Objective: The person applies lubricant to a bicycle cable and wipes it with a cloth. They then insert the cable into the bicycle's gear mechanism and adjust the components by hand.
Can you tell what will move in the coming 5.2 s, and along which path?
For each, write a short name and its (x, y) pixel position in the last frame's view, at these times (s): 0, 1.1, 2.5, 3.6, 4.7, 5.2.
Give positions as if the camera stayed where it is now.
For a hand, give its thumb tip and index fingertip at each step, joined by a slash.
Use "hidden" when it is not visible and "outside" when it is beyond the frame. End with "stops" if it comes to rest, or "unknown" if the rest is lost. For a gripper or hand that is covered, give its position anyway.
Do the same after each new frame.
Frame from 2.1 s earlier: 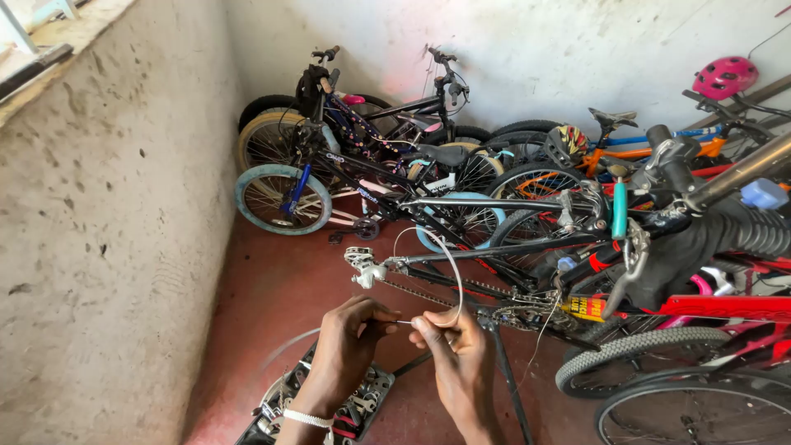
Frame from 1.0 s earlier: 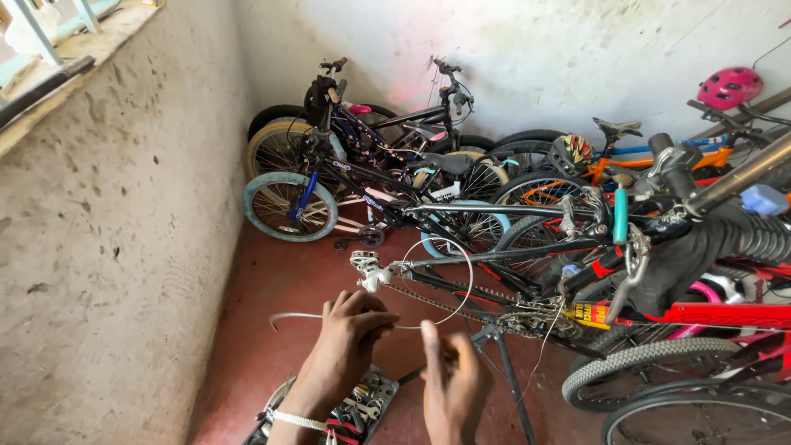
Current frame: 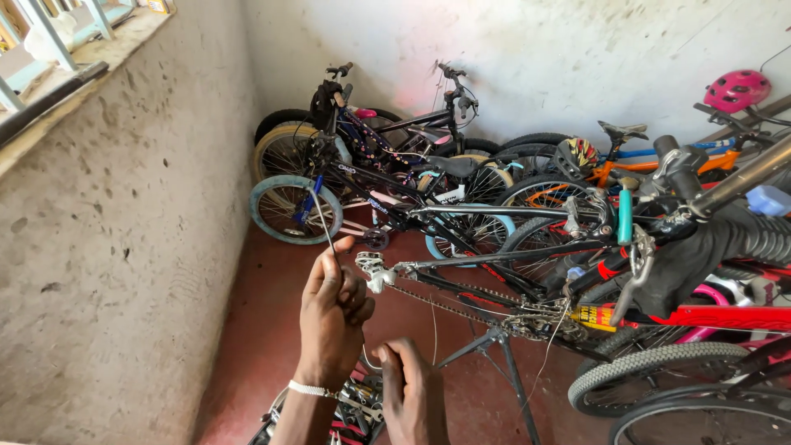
thin steel bicycle cable: (434, 340) (437, 325) (475, 350) (404, 357) (316, 247) (307, 355)
black cable housing: (332, 247) (345, 228) (362, 258) (337, 267) (350, 361) (444, 356)
left hand: (329, 254)/(352, 242) (366, 251)/(382, 256) (366, 279)/(384, 291) (351, 292)/(369, 302) (331, 283)/(347, 287) (230, 301)/(237, 322)
right hand: (386, 350)/(375, 354) (398, 353)/(381, 369) (410, 364)/(406, 382) (412, 363)/(413, 383) (401, 393)/(394, 396) (486, 352)/(478, 336)

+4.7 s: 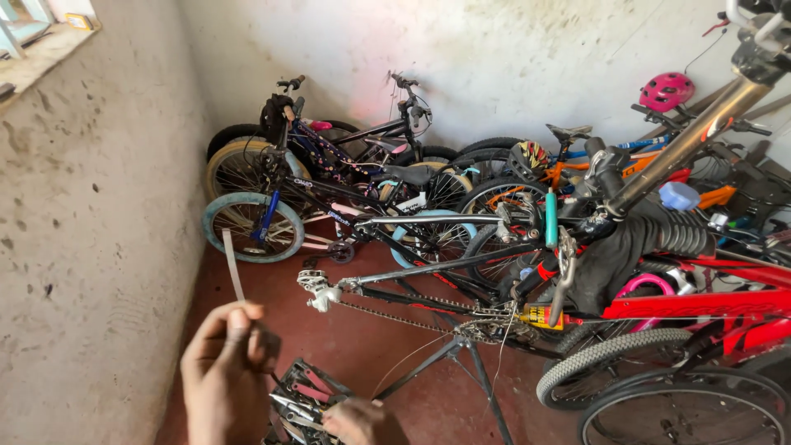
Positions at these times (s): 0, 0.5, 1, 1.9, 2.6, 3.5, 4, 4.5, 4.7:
thin steel bicycle cable: (234, 272) (217, 392) (220, 389) (237, 267) (459, 329) (389, 380) (392, 401) (390, 406) (388, 409)
black cable housing: (282, 389) (388, 372) (388, 372) hidden hidden hidden hidden hidden hidden
yellow lubricant bottle with red cap: (541, 316) (541, 316) (541, 316) (347, 394) (402, 381) (433, 333) (442, 329) stops
left hand: (240, 312)/(260, 314) (123, 342)/(125, 366) (89, 328)/(89, 380) (259, 308)/(278, 301) (358, 383)/(362, 384) (399, 333)/(403, 328) (406, 341)/(408, 333) (405, 344)/(408, 335) (409, 346)/(412, 338)
right hand: (340, 417)/(334, 421) (438, 362)/(429, 346) (554, 312)/(546, 319) (337, 387)/(332, 374) (410, 354)/(375, 365) (425, 346)/(432, 323) (436, 340)/(448, 320) (438, 337)/(444, 320) (443, 340)/(448, 325)

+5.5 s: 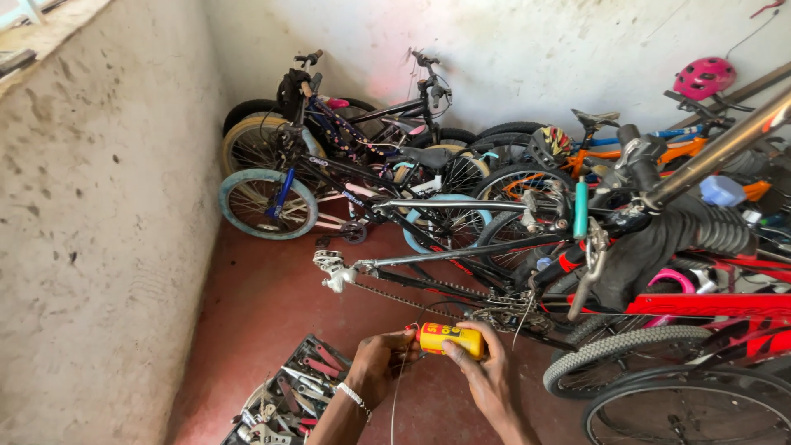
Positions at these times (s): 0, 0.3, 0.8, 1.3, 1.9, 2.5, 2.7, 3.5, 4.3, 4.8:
thin steel bicycle cable: (398, 383) (412, 380) (448, 385) (510, 400) (609, 415) outside outside (541, 366) (398, 314) hidden
yellow lubricant bottle with red cap: (450, 340) (458, 348) (500, 354) (572, 373) (698, 402) outside outside (586, 360) (570, 308) (560, 307)
left hand: (413, 332)/(420, 333) (417, 344)/(425, 340) (449, 353)/(454, 348) (503, 366)/(501, 369) (590, 384)/(590, 389) (778, 440)/(772, 438) outside (521, 347)/(518, 354) (398, 336)/(409, 334) unknown
right hand: (450, 345)/(456, 330) (456, 351)/(464, 335) (499, 358)/(505, 339) (577, 370)/(576, 353) (711, 394)/(694, 370) outside outside (575, 375)/(606, 343) (545, 324)/(578, 306) (569, 317)/(589, 320)

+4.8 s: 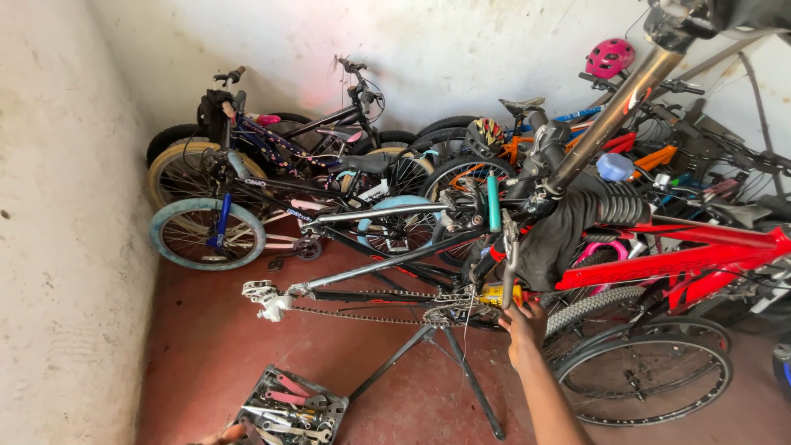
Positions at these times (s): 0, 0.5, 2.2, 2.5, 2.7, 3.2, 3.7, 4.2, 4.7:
thin steel bicycle cable: hidden hidden (260, 353) (136, 444) outside (155, 425) outside (135, 433) outside
black cable housing: hidden hidden hidden hidden hidden (314, 386) outside (358, 383) outside
right hand: (509, 304)/(529, 303) (360, 362)/(359, 356) outside outside outside (337, 389)/(328, 386) outside (371, 377)/(372, 378) (178, 442)/(164, 440)

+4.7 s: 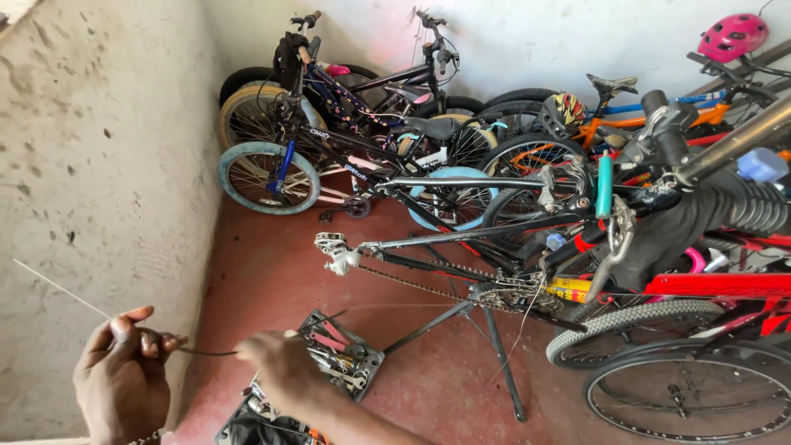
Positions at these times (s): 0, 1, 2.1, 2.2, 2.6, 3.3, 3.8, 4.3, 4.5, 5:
thin steel bicycle cable: (87, 304) (202, 306) (310, 200) (333, 223) (445, 331) (445, 331) (445, 331) hidden hidden hidden
black cable housing: (222, 354) (273, 318) (352, 240) (392, 257) stops
dark grey cloth: (667, 237) (667, 237) (667, 237) (667, 237) (667, 237) (530, 311) (515, 303) (483, 319) (487, 296) (487, 305)
left hand: (124, 318)/(147, 315) (157, 288)/(182, 275) (288, 204)/(312, 214) (316, 205)/(349, 215) (505, 221)/(558, 257) (520, 264)/(604, 285) (522, 312)/(532, 281) (391, 262)/(463, 240) (412, 274)/(461, 246) (356, 257)/(425, 252)
right hand: (257, 359)/(244, 355) (300, 322)/(289, 313) (390, 278)/(393, 280) (436, 280)/(425, 280) (695, 243)/(721, 250) (556, 311)/(581, 288) (518, 310)/(514, 308) (509, 295)/(490, 283) (531, 269)/(499, 275) (571, 296)/(579, 336)

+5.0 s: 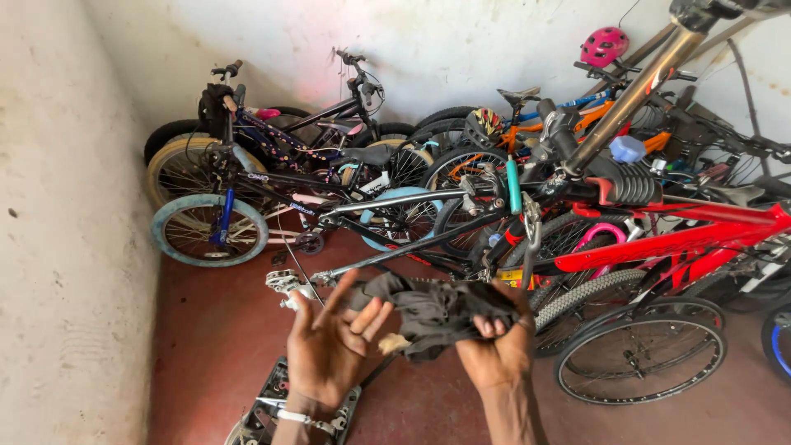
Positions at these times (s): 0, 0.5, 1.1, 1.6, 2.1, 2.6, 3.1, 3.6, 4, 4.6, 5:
dark grey cloth: (435, 313) (387, 297) (406, 359) (372, 312) (374, 325) (348, 292) (381, 289) (428, 288) (396, 251) (404, 288) (376, 300)
left hand: (294, 291)/(362, 273) (309, 300)/(371, 269) (307, 303)/(388, 289) (360, 335)/(395, 292) (328, 301)/(429, 310) (300, 285)/(346, 287) (310, 290)/(414, 308) (280, 281)/(354, 236) (321, 296)/(367, 249) (294, 289)/(346, 261) (377, 300)/(396, 280)
right hand: (496, 287)/(509, 321) (383, 315)/(404, 265) (410, 298)/(405, 307) (355, 316)/(362, 293) (421, 248)/(393, 302) (353, 312)/(354, 276) (374, 287)/(390, 323) (460, 236)/(420, 243) (394, 267)/(394, 259) (414, 248)/(398, 243) (388, 262)/(382, 267)

